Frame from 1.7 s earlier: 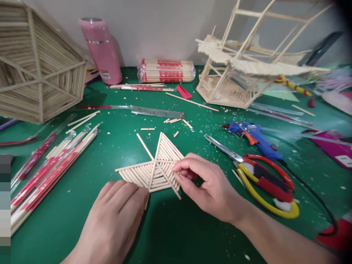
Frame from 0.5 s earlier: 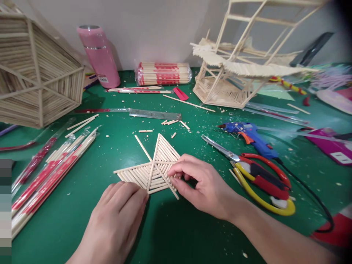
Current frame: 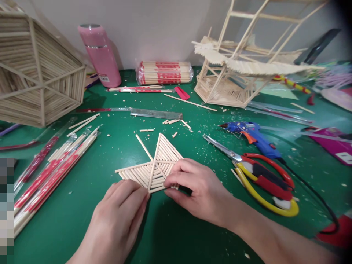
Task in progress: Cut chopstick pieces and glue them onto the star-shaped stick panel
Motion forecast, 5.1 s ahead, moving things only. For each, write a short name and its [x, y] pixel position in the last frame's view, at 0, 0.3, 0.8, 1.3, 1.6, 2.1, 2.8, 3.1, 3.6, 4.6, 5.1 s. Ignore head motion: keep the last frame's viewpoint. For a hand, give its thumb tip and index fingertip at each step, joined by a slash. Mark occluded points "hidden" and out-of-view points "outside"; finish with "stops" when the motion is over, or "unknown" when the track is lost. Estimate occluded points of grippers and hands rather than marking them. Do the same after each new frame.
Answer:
short chopstick piece: [157, 189] [157, 189] [157, 188] [157, 189] [158, 189] [141, 200] [151, 212] [143, 212] [138, 216] [132, 211] [147, 195]
left hand: [146, 198]/[152, 197] [145, 199]/[152, 196] [146, 199]/[153, 194] [146, 200]/[151, 194] [145, 201]/[152, 194] [137, 198]/[145, 194] [143, 211]/[151, 214] [137, 212]/[146, 212] [133, 216]/[143, 222] [126, 221]/[144, 201] [131, 203]/[140, 197]
right hand: [169, 187]/[166, 188] [168, 186]/[166, 192] [169, 186]/[167, 192] [168, 187]/[166, 191] [169, 186]/[166, 191] [181, 174]/[174, 167] [157, 211]/[152, 225] [149, 214]/[159, 237] [148, 216]/[147, 237] [135, 223]/[122, 226] [163, 194]/[151, 192]

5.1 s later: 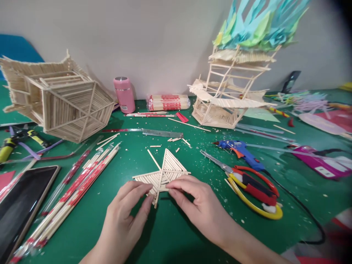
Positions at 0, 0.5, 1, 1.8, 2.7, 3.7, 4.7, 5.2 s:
short chopstick piece: [161, 190] [164, 193] [164, 192] [164, 192] [165, 191] [166, 191] [174, 189] [169, 190]
left hand: [150, 194]/[156, 190] [154, 199]/[160, 197] [155, 199]/[162, 195] [155, 198]/[162, 194] [158, 197]/[160, 196] [160, 193]/[160, 197] [164, 192]/[166, 197] [161, 192]/[162, 193]
right hand: [171, 189]/[162, 189] [173, 192]/[166, 194] [174, 192]/[168, 195] [174, 191]/[169, 193] [174, 190]/[170, 193] [175, 189]/[170, 193] [185, 190]/[177, 186] [183, 188]/[179, 191]

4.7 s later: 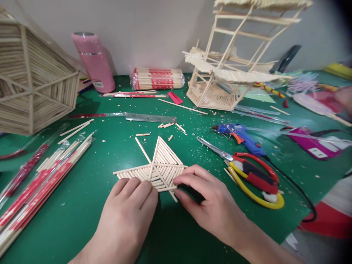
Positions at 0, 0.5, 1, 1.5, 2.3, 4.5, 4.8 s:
short chopstick piece: [166, 188] [160, 190] [160, 191] [163, 190] [169, 188] [180, 198] [169, 196]
red and yellow handled scissors: [243, 169] [243, 169] [243, 169] [243, 169] [243, 169] [251, 167] [250, 168]
left hand: [153, 195]/[156, 199] [150, 194]/[151, 195] [151, 194]/[151, 194] [153, 193]/[157, 194] [161, 192]/[165, 193] [178, 202]/[184, 203] [175, 198]/[178, 211]
right hand: [180, 188]/[171, 184] [178, 186]/[173, 191] [180, 189]/[173, 193] [179, 188]/[173, 192] [179, 186]/[172, 191] [269, 185]/[251, 157] [259, 179]/[247, 159]

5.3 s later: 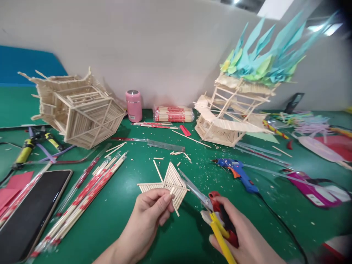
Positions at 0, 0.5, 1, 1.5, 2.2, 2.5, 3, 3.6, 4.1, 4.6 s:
short chopstick piece: [172, 191] [186, 188] [194, 210] [221, 254] [211, 226] [220, 239] [217, 235] [219, 237] [224, 237] [203, 213]
red and yellow handled scissors: [217, 216] [211, 221] [210, 243] [211, 258] [210, 252] [216, 261] [214, 258] [211, 259] [211, 253] [203, 240]
left hand: [174, 193]/[175, 204] [188, 191]/[189, 197] [188, 212]/[198, 217] [204, 258]/[242, 257] [200, 231]/[219, 236] [221, 243]/[228, 260] [212, 236]/[224, 254] [205, 240]/[229, 247] [221, 245]/[231, 253] [200, 220]/[201, 233]
right hand: [210, 231]/[207, 200] [210, 241]/[208, 203] [214, 261]/[206, 227] [207, 263]/[207, 249] [198, 259]/[201, 247] outside/[213, 258] outside/[214, 260] outside [206, 263]/[211, 251] [192, 250]/[199, 239]

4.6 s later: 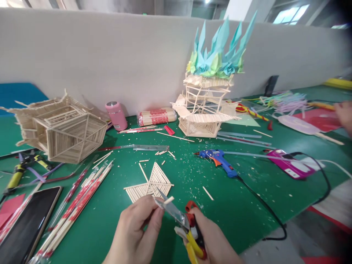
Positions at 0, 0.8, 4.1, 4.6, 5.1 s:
short chopstick piece: [168, 200] [169, 205] hidden [152, 213] [142, 204]
red and yellow handled scissors: [190, 230] [191, 233] [192, 244] [204, 206] [212, 188]
left hand: [163, 206]/[167, 218] [169, 210]/[175, 223] unknown
right hand: [177, 240]/[184, 228] [174, 233]/[182, 226] [175, 239]/[182, 234] [192, 210]/[194, 203] [213, 189]/[214, 177]

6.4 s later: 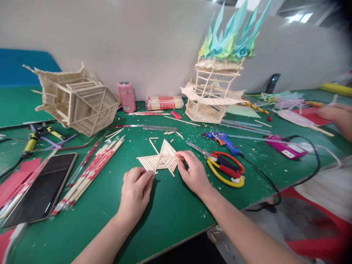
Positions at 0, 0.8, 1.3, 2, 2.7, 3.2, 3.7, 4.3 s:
short chopstick piece: [156, 172] [160, 171] [162, 170] [165, 170] [162, 169] stops
left hand: [150, 178]/[154, 176] [157, 172]/[161, 170] [155, 175]/[159, 168] [155, 179]/[159, 173] [153, 176]/[157, 172] [156, 173]/[158, 171] [155, 172]/[158, 172] [157, 171]/[158, 168]
right hand: [179, 161]/[174, 157] [164, 168]/[161, 170] [170, 170]/[168, 173] [169, 169]/[167, 169] [170, 166]/[168, 170] stops

